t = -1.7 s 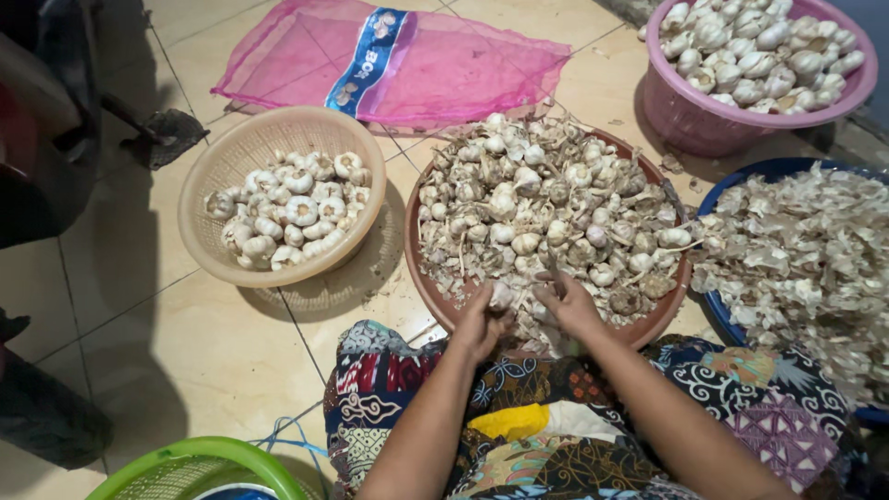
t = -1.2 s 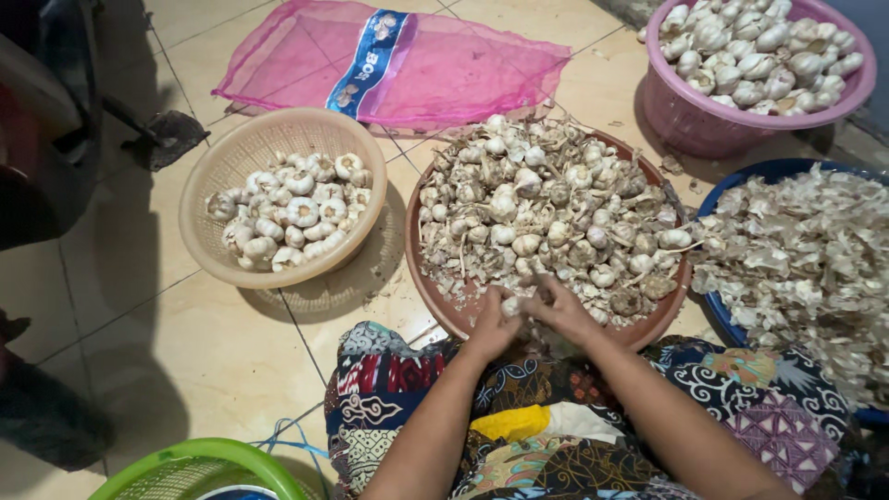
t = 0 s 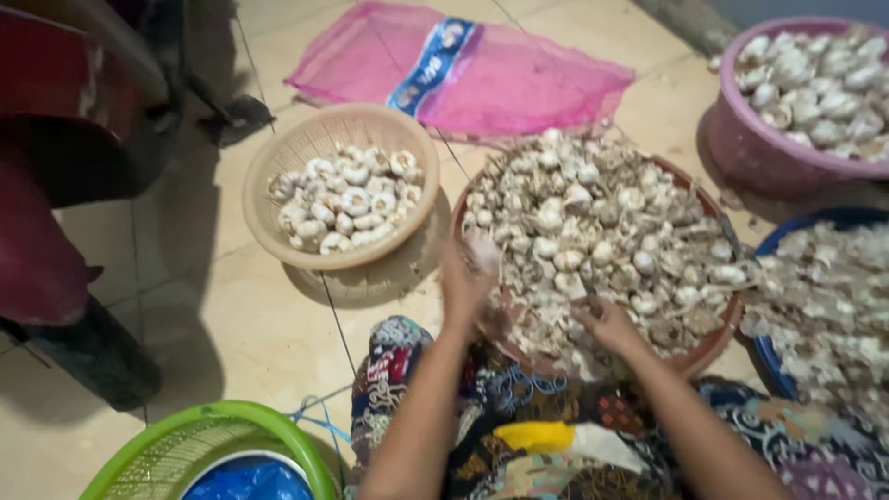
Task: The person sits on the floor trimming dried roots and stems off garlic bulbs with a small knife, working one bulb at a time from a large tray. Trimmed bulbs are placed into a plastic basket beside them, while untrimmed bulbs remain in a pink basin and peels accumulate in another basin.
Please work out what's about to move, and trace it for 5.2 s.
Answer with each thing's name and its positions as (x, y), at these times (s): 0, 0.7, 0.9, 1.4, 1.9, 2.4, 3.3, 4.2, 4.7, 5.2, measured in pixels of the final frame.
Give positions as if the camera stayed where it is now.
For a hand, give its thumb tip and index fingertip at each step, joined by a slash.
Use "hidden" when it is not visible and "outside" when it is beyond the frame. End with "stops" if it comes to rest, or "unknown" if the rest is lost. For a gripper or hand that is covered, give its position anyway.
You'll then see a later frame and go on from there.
small green-handled knife: (593, 303) (499, 291) (538, 306) (515, 297) (530, 327) (517, 333) (517, 333) (541, 343) (534, 344) (548, 325)
handful of dry garlic peels: (545, 333) (545, 331) (556, 337) (593, 327) (698, 315) outside hidden hidden hidden hidden
left hand: (492, 264)/(464, 234) (514, 294)/(513, 282) (552, 310)/(544, 296) (531, 303)/(531, 288) (545, 332)/(558, 339) (530, 337)/(545, 348) (527, 338)/(540, 343) (551, 352)/(566, 361) (549, 349)/(561, 345) (562, 332)/(570, 324)
right hand: (567, 307)/(570, 300) (561, 343)/(585, 290) (536, 363)/(545, 304) (578, 297)/(578, 291) (702, 276)/(692, 266) outside (782, 318)/(797, 261) (747, 309)/(747, 289) (626, 347)/(622, 335) (565, 324)/(571, 309)

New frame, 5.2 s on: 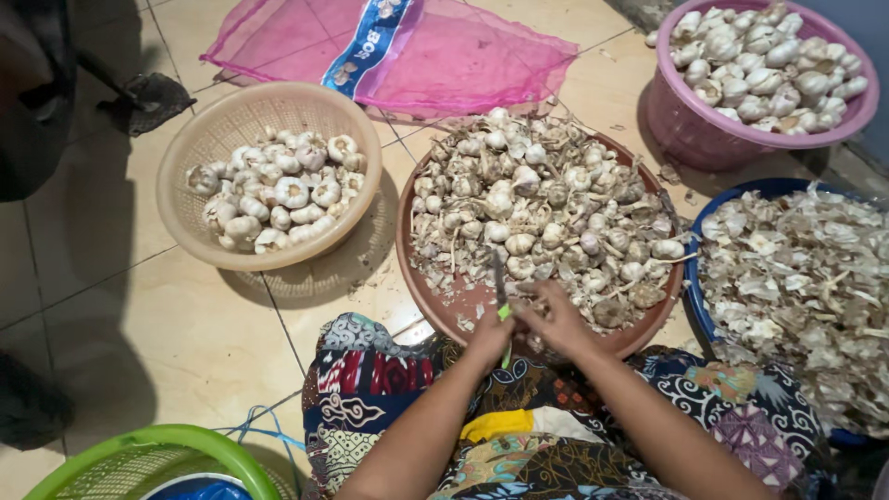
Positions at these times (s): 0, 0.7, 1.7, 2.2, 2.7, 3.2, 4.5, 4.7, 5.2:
small green-handled knife: (503, 308) (511, 313) hidden hidden (557, 300) (551, 298) (536, 300) (551, 291) (547, 291)
white garlic bulb: hidden hidden (509, 305) (516, 313) (520, 301) (510, 297) (512, 318) (512, 315) (448, 273)
left hand: (517, 314)/(524, 306) (529, 322)/(518, 296) (513, 309)/(509, 306) (520, 313)/(514, 310) (524, 316)/(516, 292) (510, 303)/(508, 289) (529, 326)/(511, 301) (529, 325)/(515, 303) (462, 271)/(441, 256)
right hand: (519, 307)/(525, 291) (520, 306)/(517, 286) (539, 300)/(525, 282) (528, 304)/(525, 302) (540, 296)/(538, 287) (529, 304)/(529, 288) (516, 307)/(521, 302) (529, 293)/(536, 287) (527, 296)/(531, 295)

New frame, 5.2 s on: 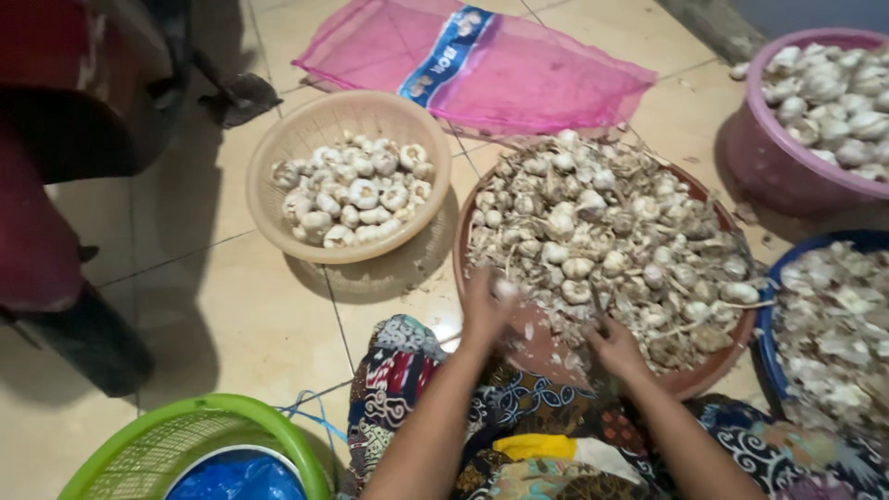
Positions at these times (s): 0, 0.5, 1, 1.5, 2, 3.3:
small green-handled knife: (601, 319) (638, 329) (625, 326) hidden hidden (612, 323)
white garlic bulb: hidden hidden hidden (578, 303) (571, 321) (570, 320)
left hand: (518, 288)/(499, 271) (536, 278)/(536, 255) (553, 277)/(558, 253) (572, 304)/(560, 299) (557, 314)/(561, 308) (574, 340)/(568, 302)
right hand: (579, 323)/(584, 322) (614, 317)/(612, 314) (603, 328)/(600, 320) (586, 319)/(594, 302) (604, 323)/(597, 304) (589, 326)/(588, 312)

